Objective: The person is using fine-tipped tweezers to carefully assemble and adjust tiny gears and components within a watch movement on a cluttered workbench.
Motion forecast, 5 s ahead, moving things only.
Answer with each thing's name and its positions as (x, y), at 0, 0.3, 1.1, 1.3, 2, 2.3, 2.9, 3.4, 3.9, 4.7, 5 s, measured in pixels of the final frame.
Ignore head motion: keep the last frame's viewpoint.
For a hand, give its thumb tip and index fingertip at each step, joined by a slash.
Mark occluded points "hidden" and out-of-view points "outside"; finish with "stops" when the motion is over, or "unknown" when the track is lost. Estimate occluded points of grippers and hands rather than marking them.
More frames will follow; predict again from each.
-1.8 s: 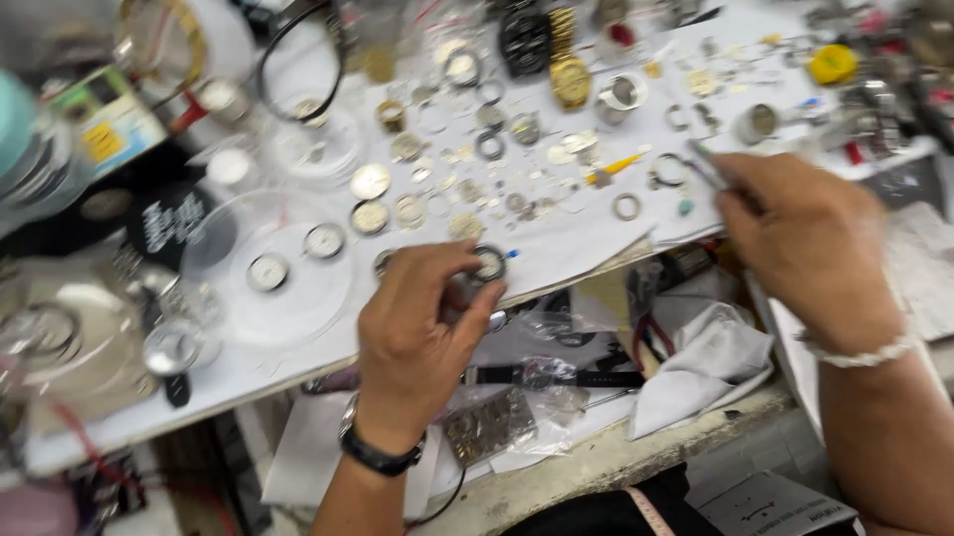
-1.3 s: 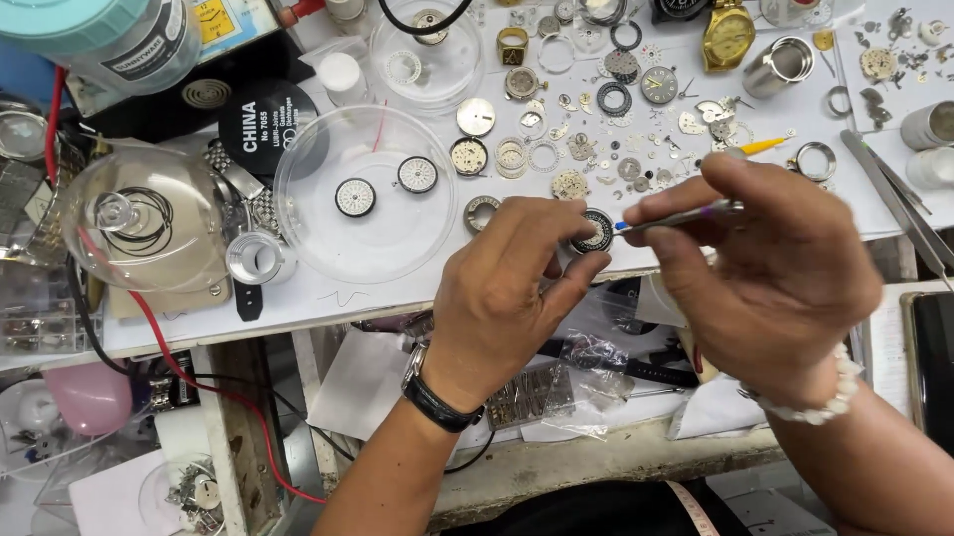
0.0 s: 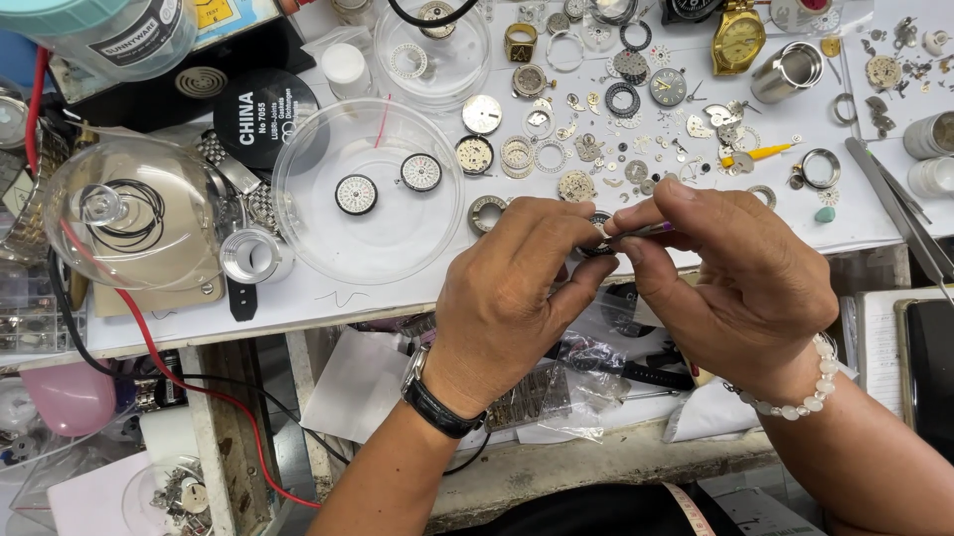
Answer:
steel fine-tipped tweezers: (903, 213) (903, 213) (903, 213) (903, 213) (903, 213) (903, 213) (903, 213) outside (920, 195) (867, 180) (856, 177)
precision screwdriver with purple band: (644, 232) (643, 233) (633, 227) (633, 227) (632, 240) (852, 204) (867, 210) (877, 214) stops
left hand: (607, 252)/(595, 227) (606, 249)/(594, 227) (602, 251)/(588, 216) (602, 255)/(585, 213) (601, 253)/(589, 214) (619, 268)/(581, 209) (605, 270)/(579, 206) (605, 266)/(592, 203) (612, 264)/(598, 195) stops
right hand: (627, 234)/(677, 194) (623, 231)/(667, 201) (626, 228)/(659, 209) (633, 219)/(658, 192) (645, 239)/(684, 211) (822, 198)/outside (890, 189)/(897, 188) outside (752, 231)/(781, 202) (740, 215)/(748, 203) (734, 206)/(740, 204)

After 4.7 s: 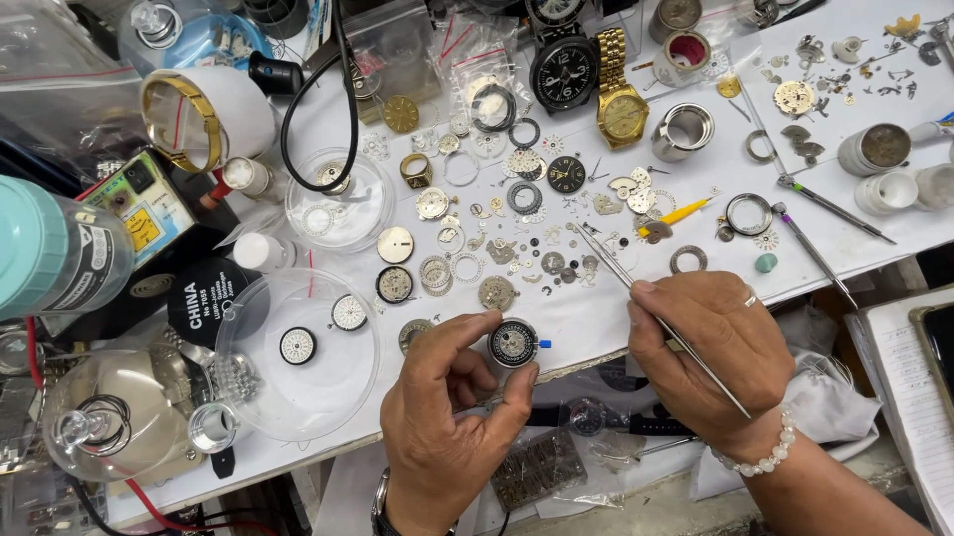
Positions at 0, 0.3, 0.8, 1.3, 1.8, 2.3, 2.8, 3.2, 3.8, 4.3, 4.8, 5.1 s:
round black-rimmed watch movement with blue stem: (513, 342) (511, 344) (509, 341) (500, 342) (500, 342) (500, 341) (503, 342) (509, 343) (512, 355) (502, 351) (492, 358) (491, 359)
steel fine-tipped tweezers: (663, 323) (656, 318) (657, 377) (587, 422) (587, 420) (590, 418) (606, 416) (724, 381) (926, 320) (752, 315) stops
precision screwdriver with purple band: (815, 255) (815, 255) (815, 255) (815, 255) (815, 255) (815, 255) (815, 255) (815, 255) (815, 255) (827, 238) (509, 332) (506, 333)
left hand: (530, 364)/(483, 319) (528, 365)/(481, 320) (526, 360)/(480, 320) (520, 359)/(472, 322) (520, 357)/(471, 320) (520, 358)/(471, 320) (524, 360)/(471, 319) (526, 363)/(463, 316) (524, 377)/(468, 326) (525, 372)/(476, 326) (509, 368)/(476, 337) (508, 368)/(475, 343)
right hand: (644, 297)/(644, 289) (639, 287)/(640, 287) (650, 331)/(656, 321) (602, 386)/(606, 381) (597, 387)/(604, 381) (599, 385)/(604, 382) (610, 388)/(613, 379) outside (851, 248)/(843, 243) (814, 221)/(851, 169) (514, 335)/(523, 284) (516, 325)/(510, 296)

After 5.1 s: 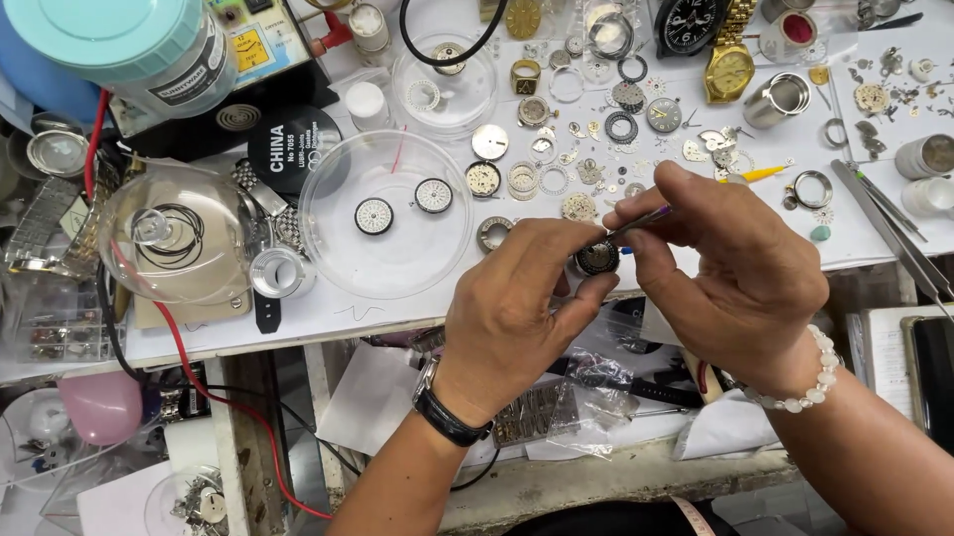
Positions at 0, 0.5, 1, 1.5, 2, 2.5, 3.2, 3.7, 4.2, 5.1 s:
precision screwdriver with purple band: (641, 220) (635, 224) (629, 230) (624, 235) (619, 235) (620, 236) (622, 235) (623, 234) (625, 231) (611, 232)
right hand: (631, 228)/(675, 173) (623, 232)/(665, 185) (619, 234)/(654, 197) (618, 232)/(645, 211) (621, 231)/(644, 208) (622, 232)/(646, 208) (620, 232)/(653, 214) (614, 234)/(652, 210) (638, 223)/(645, 197) (615, 228)/(633, 208)

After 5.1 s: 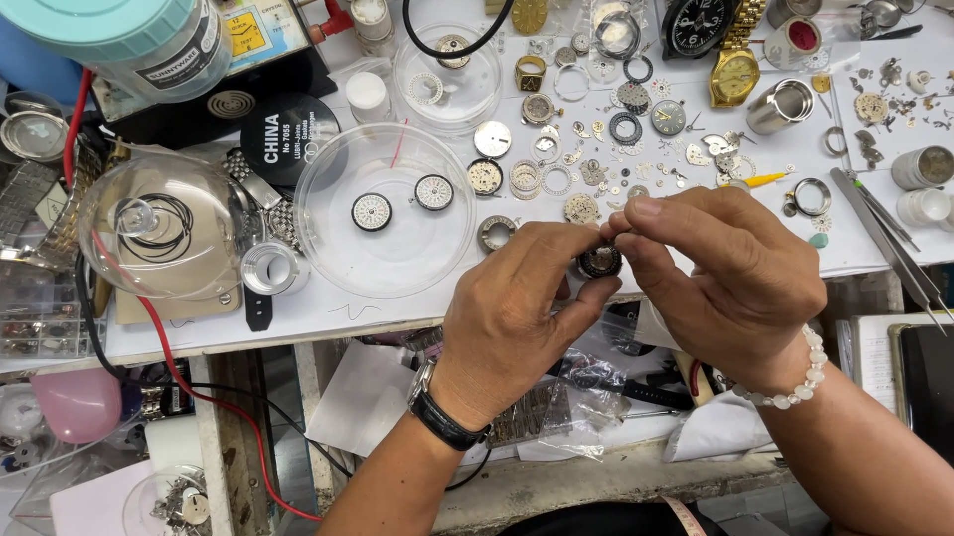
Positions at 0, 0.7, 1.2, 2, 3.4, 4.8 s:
precision screwdriver with purple band: (620, 234) (687, 248) (658, 255) (649, 256) (634, 255) (647, 254)
right hand: (623, 230)/(644, 210) (674, 246)/(749, 204) (644, 251)/(688, 223) (639, 254)/(675, 233) (630, 258)/(655, 236) (655, 250)/(675, 229)

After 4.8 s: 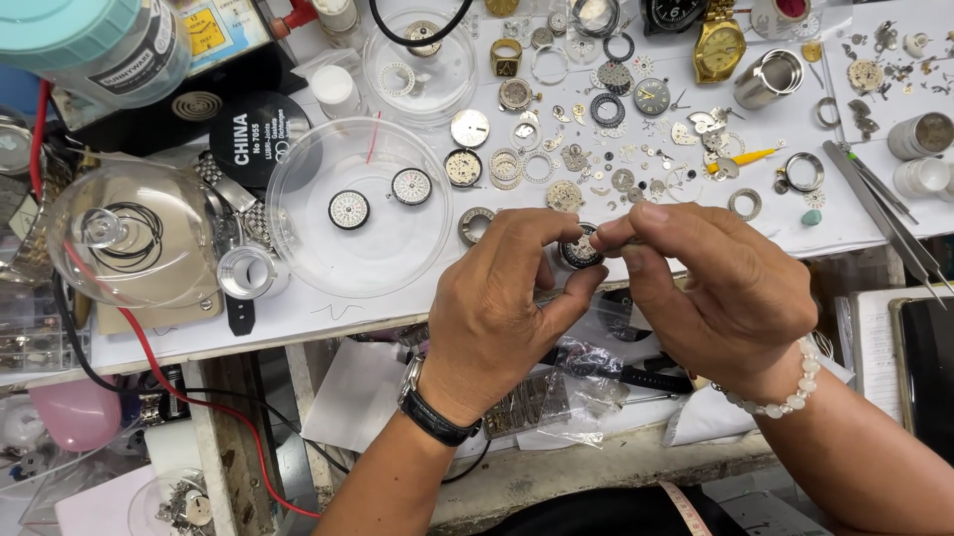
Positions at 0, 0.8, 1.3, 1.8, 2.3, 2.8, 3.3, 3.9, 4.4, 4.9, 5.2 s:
steel fine-tipped tweezers: (885, 217) (885, 217) (897, 224) (830, 230) (731, 239) (721, 236) (760, 267) (730, 297) stops
precision screwdriver with purple band: (623, 243) (871, 202) (850, 200) stops
left hand: (585, 261)/(572, 230) (594, 270)/(569, 213) (594, 271)/(573, 219) (589, 277)/(559, 205) (595, 270)/(554, 206) (595, 270)/(555, 206) (595, 265)/(549, 200) stops
right hand: (632, 238)/(647, 217) (862, 205)/(878, 189) (876, 234)/(888, 195) unknown

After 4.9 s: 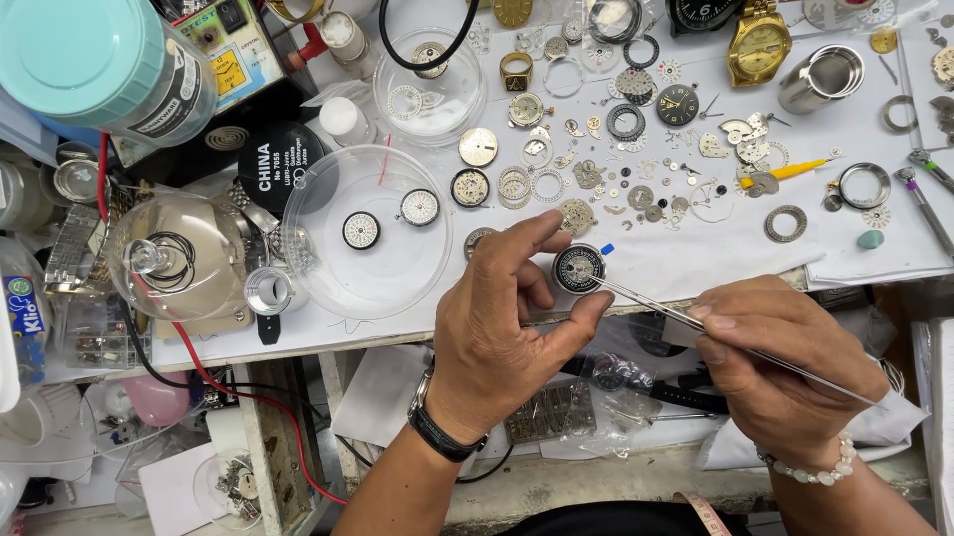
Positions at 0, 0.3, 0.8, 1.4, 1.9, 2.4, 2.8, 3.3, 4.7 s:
steel fine-tipped tweezers: (733, 341) (733, 340) (735, 340) (735, 342) (734, 343) (736, 343) (772, 334) outside (926, 195)
precision screwdriver with purple band: (927, 213) (927, 213) (927, 213) (927, 213) (927, 213) (927, 213) (927, 213) (927, 213) (909, 255)
left hand: (597, 289)/(550, 225) (596, 287)/(547, 222) (596, 287)/(550, 223) (595, 288)/(549, 224) (595, 288)/(549, 223) (597, 289)/(548, 224) (598, 298)/(549, 223) (596, 301)/(543, 212) (597, 289)/(594, 264)
right hand: (699, 334)/(713, 322) (700, 335)/(714, 322) (704, 335)/(717, 321) (700, 335)/(716, 322) (699, 335)/(716, 325) (699, 334)/(716, 324) (749, 340)/(752, 312) outside (861, 247)/(913, 224)

